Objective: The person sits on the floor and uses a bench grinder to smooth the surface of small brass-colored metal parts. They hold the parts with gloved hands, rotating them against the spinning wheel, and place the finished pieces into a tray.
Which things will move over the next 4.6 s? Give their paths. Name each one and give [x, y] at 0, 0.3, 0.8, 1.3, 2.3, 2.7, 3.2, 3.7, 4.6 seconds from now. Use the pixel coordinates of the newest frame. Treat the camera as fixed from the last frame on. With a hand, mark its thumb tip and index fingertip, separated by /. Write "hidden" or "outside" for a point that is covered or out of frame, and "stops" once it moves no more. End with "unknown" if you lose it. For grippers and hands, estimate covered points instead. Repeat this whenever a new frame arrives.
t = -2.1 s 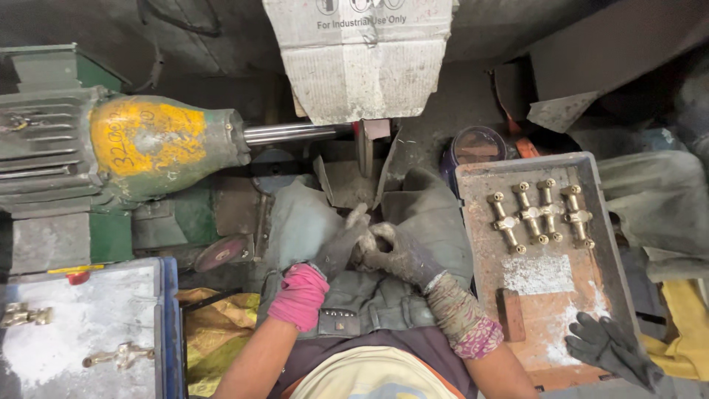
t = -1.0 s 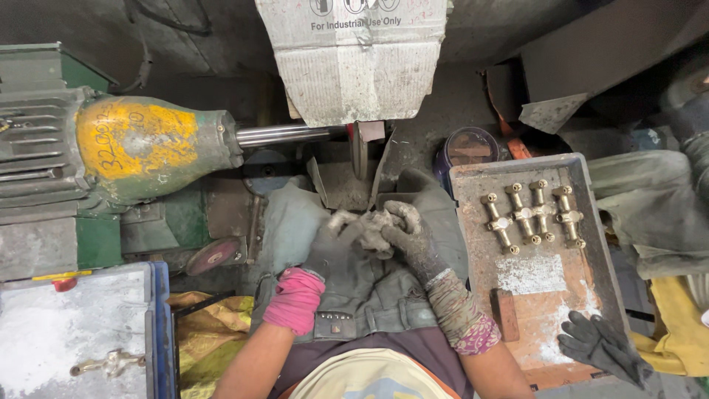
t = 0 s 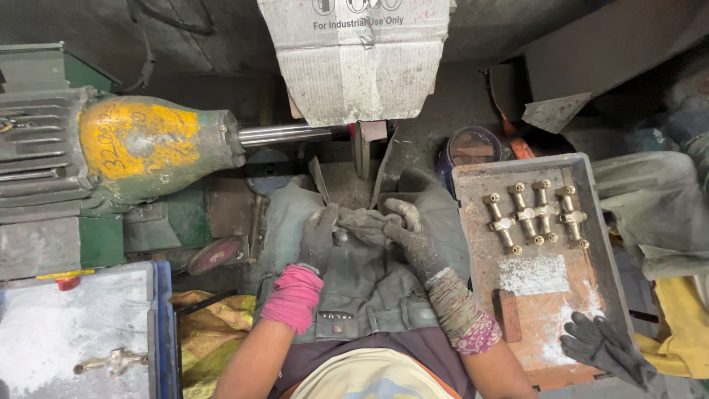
dirty grey rag: [362, 224] [375, 236] [366, 219] [362, 220] [379, 222] [370, 241] [368, 226] [374, 232] [362, 231]
left hand: [334, 209]/[343, 221] [361, 230]/[354, 204] [349, 228]/[351, 217] [336, 211]/[340, 211] [350, 218]/[342, 200] [375, 236]/[372, 222] [360, 220]/[354, 198] [372, 222]/[371, 197] [363, 219]/[360, 211]
right hand: [388, 228]/[388, 204] [391, 232]/[384, 211] [393, 220]/[394, 199] [386, 229]/[384, 213] [386, 232]/[394, 198] [377, 249]/[383, 205] [371, 235]/[386, 195] [369, 233]/[376, 198] [367, 240]/[365, 205]

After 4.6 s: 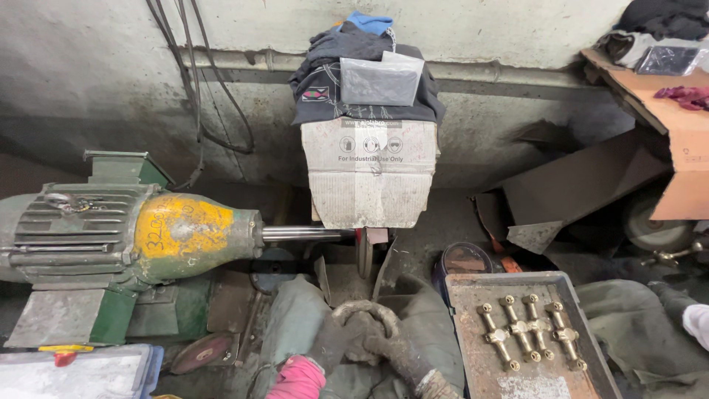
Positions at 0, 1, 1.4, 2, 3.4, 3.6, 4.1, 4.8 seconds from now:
dirty grey rag: [361, 336] [368, 329] [364, 331] [367, 330] [366, 337] [356, 333] [325, 306] [323, 311]
left hand: [363, 323]/[360, 316] [371, 331]/[370, 312] [359, 321]/[363, 303] [362, 321]/[365, 301] [370, 337]/[373, 324] [358, 324]/[361, 313] [322, 285]/[332, 283] [326, 282]/[332, 280]
right hand: [366, 344]/[366, 309] [365, 336]/[381, 299] [354, 348]/[383, 296] [358, 348]/[381, 299] [360, 341]/[369, 310] [359, 337]/[368, 307] [399, 318]/[410, 292] outside

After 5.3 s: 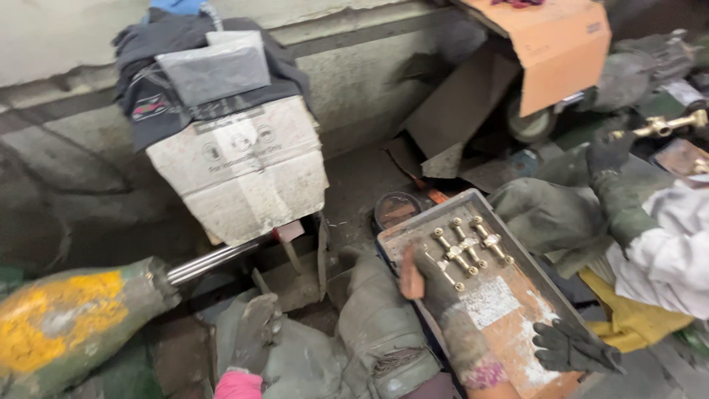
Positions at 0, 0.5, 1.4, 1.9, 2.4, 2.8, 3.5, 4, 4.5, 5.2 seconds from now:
reddish-brown polishing compound bar: [411, 274] [318, 298] [312, 295] [322, 295] [312, 301] [314, 298] [315, 297] [312, 302] [315, 297] [463, 336]
right hand: [415, 257]/[409, 260] [306, 299]/[316, 290] [299, 307]/[316, 286] [312, 291]/[315, 283] [303, 288]/[303, 297] [305, 295]/[306, 289] [304, 300]/[310, 290] [302, 303]/[305, 292] [305, 293]/[308, 282] [453, 333]/[469, 329]

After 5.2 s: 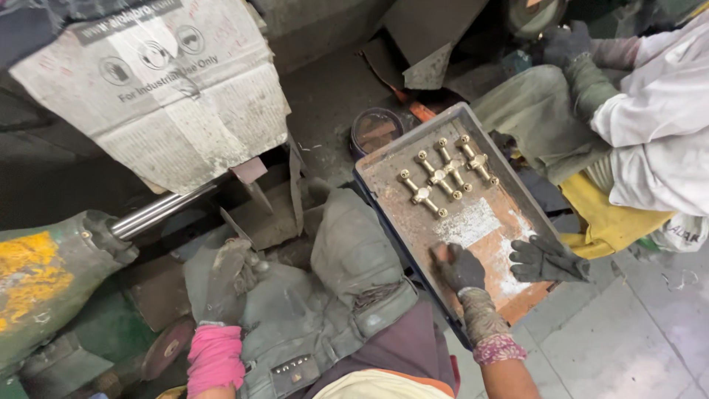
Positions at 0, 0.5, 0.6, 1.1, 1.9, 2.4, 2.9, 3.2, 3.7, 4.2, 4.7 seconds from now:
brass faucet body: [477, 161] [477, 161] [477, 161] [469, 160] [473, 210] [469, 250] [462, 260] [455, 220] [260, 247] [240, 248] [247, 228]
dirty grey rag: [249, 274] [244, 274] [243, 273] [242, 274] [252, 266] [250, 267] [253, 266] [254, 266] [277, 277] [258, 262] [263, 247]
left hand: [237, 253]/[249, 248] [234, 252]/[244, 239] [235, 253]/[245, 241] [232, 251]/[243, 242] [241, 252]/[248, 239] [239, 248]/[246, 235] [241, 251]/[248, 236] [244, 246]/[255, 232] [259, 261]/[287, 259] [240, 244]/[254, 241] [246, 217]/[261, 223]
right hand: [432, 254]/[447, 248] [433, 208]/[447, 194] [434, 191]/[449, 178] [461, 168]/[472, 151] [458, 220]/[478, 213] [458, 250]/[471, 243] [454, 232]/[457, 220] [453, 211]/[466, 199] [282, 231]/[288, 213] [282, 260]/[272, 220] [274, 237]/[281, 224]

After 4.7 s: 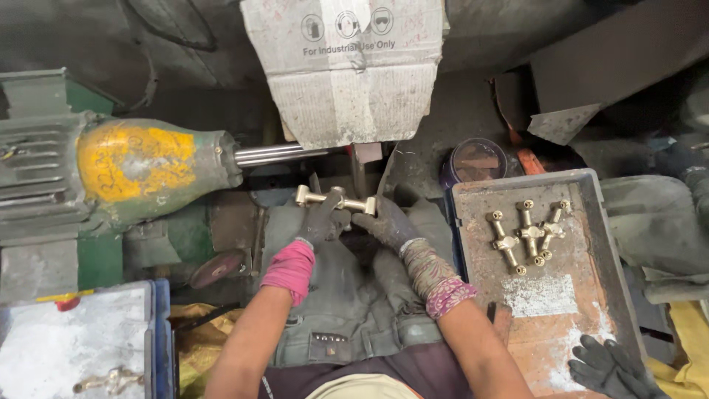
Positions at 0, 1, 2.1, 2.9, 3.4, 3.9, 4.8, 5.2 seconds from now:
brass faucet body: [336, 201] [335, 201] [331, 202] [337, 192] [334, 195] [343, 200] [343, 203] [352, 199]
left hand: [338, 191]/[345, 202] [334, 187]/[345, 198] [332, 181]/[344, 203] [346, 194]/[341, 189] [342, 186]/[345, 204] [356, 214]/[341, 188] [341, 208]/[344, 205] [324, 207]/[327, 201]
right hand: [355, 219]/[365, 210] [349, 213]/[359, 212] [347, 209]/[355, 218] [351, 211]/[364, 205] [343, 210]/[355, 213] [364, 215]/[372, 196] [363, 223]/[377, 205] [383, 194]/[378, 208]

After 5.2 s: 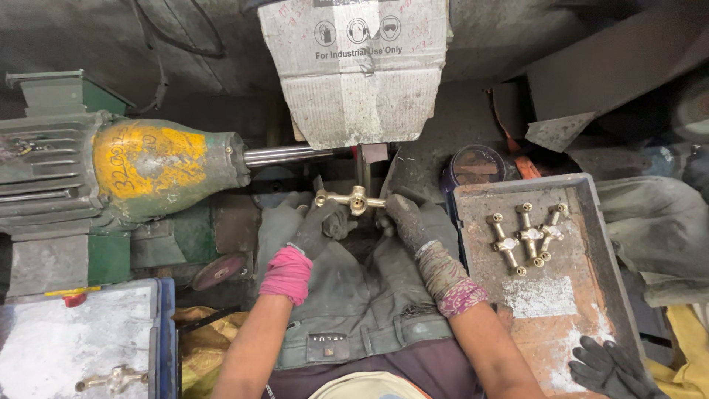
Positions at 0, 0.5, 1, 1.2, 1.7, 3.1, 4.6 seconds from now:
brass faucet body: [357, 201] [362, 199] [350, 207] [344, 212] [341, 207] stops
left hand: [329, 208]/[331, 203] [339, 203]/[344, 208] [335, 204]/[339, 203] [330, 198]/[333, 197] [333, 190]/[342, 190] [330, 185]/[337, 189] [336, 180]/[344, 184]
right hand: [386, 196]/[382, 210] [394, 193]/[386, 204] [378, 210]/[379, 214] [368, 226]/[374, 216] [364, 219]/[375, 214] [358, 215]/[366, 219] [361, 219]/[376, 211]

